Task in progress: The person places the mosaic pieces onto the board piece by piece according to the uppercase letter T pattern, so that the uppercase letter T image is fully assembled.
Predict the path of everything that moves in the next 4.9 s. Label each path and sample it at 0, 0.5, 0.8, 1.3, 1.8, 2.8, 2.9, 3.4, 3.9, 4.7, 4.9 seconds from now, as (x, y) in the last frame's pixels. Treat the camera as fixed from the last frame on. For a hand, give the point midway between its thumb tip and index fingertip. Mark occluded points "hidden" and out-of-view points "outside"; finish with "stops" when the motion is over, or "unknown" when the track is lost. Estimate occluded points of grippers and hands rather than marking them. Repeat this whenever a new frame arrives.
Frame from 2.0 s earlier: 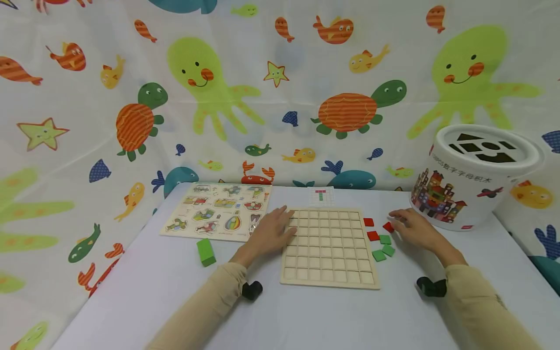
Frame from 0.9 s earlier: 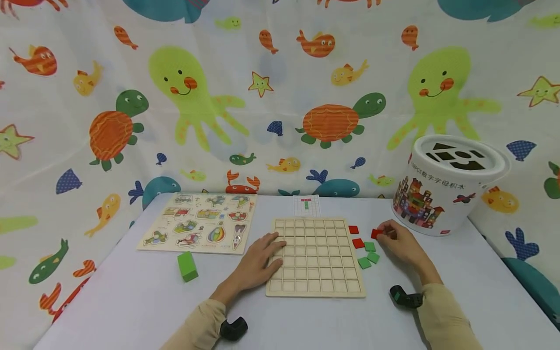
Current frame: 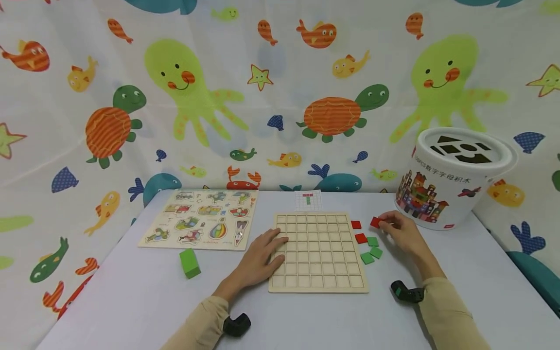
red square tile: (375, 223) (362, 223) (353, 221) (336, 220) (322, 223) (305, 224) (303, 224) (301, 226) stops
right hand: (375, 222) (362, 221) (353, 219) (335, 219) (321, 221) (303, 222) (302, 222) (298, 223) (299, 225) (335, 216) (347, 213)

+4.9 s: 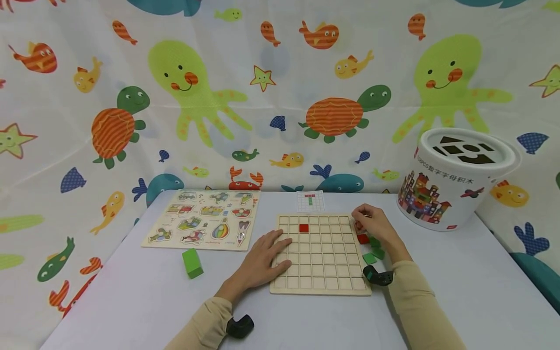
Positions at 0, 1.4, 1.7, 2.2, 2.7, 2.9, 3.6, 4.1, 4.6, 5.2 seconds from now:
red square tile: (359, 227) (361, 221) (357, 219) (350, 220) (341, 221) (336, 221) (326, 224) (317, 227) stops
right hand: (349, 214) (361, 219) (358, 217) (351, 217) (342, 218) (337, 218) (326, 222) (317, 224) (313, 228) (321, 225)

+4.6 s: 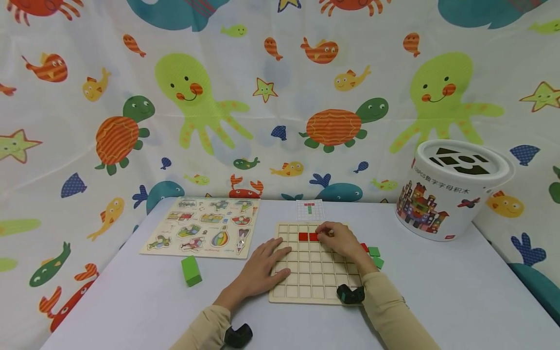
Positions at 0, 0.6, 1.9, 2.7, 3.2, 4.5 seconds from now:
red square tile: (365, 247) hidden (362, 247) (362, 243) (356, 238) (342, 233)
right hand: (312, 235) (321, 232) (357, 248) (359, 244) (350, 240) (336, 235)

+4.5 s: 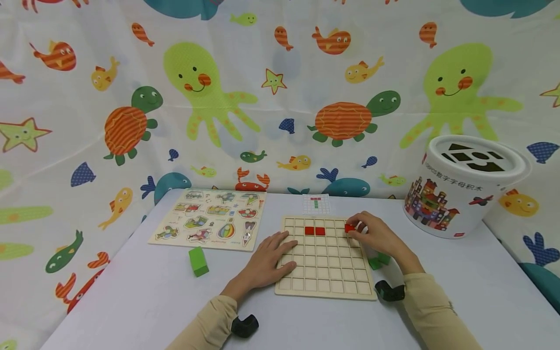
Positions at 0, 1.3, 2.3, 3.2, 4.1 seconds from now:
red square tile: (349, 228) (333, 229) stops
right hand: (343, 231) (329, 231) (325, 232) (328, 229) (356, 238)

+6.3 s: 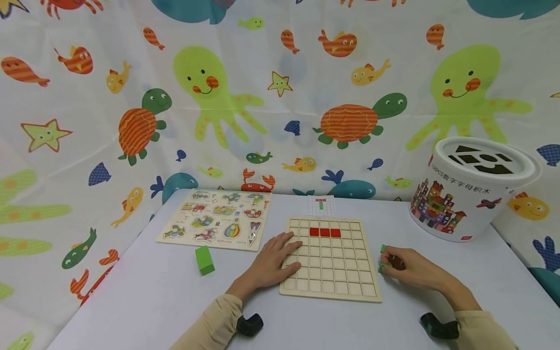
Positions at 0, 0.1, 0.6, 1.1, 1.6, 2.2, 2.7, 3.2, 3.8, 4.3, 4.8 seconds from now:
green square tile: (382, 268) (381, 267) (375, 259) (372, 254) (363, 249) (352, 244) (343, 240) (337, 238) (331, 239) (327, 241) (325, 241)
right hand: (380, 270) (379, 269) (372, 256) (368, 251) (360, 245) (348, 241) (340, 237) (335, 234) (328, 236) (325, 237) (325, 240)

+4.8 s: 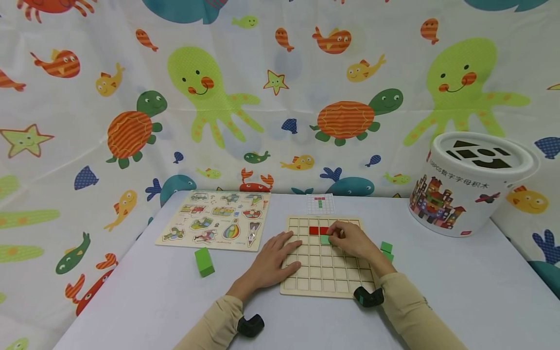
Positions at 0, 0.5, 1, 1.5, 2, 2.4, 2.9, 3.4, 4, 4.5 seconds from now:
green square tile: (386, 247) (386, 247) (386, 247) (386, 247) (386, 247) (386, 247) (386, 247) (387, 246) (380, 244) (369, 242)
right hand: (324, 238) (325, 238) (334, 234) (352, 236) (372, 239) (382, 243) (381, 246) (383, 245) (377, 240) (368, 239)

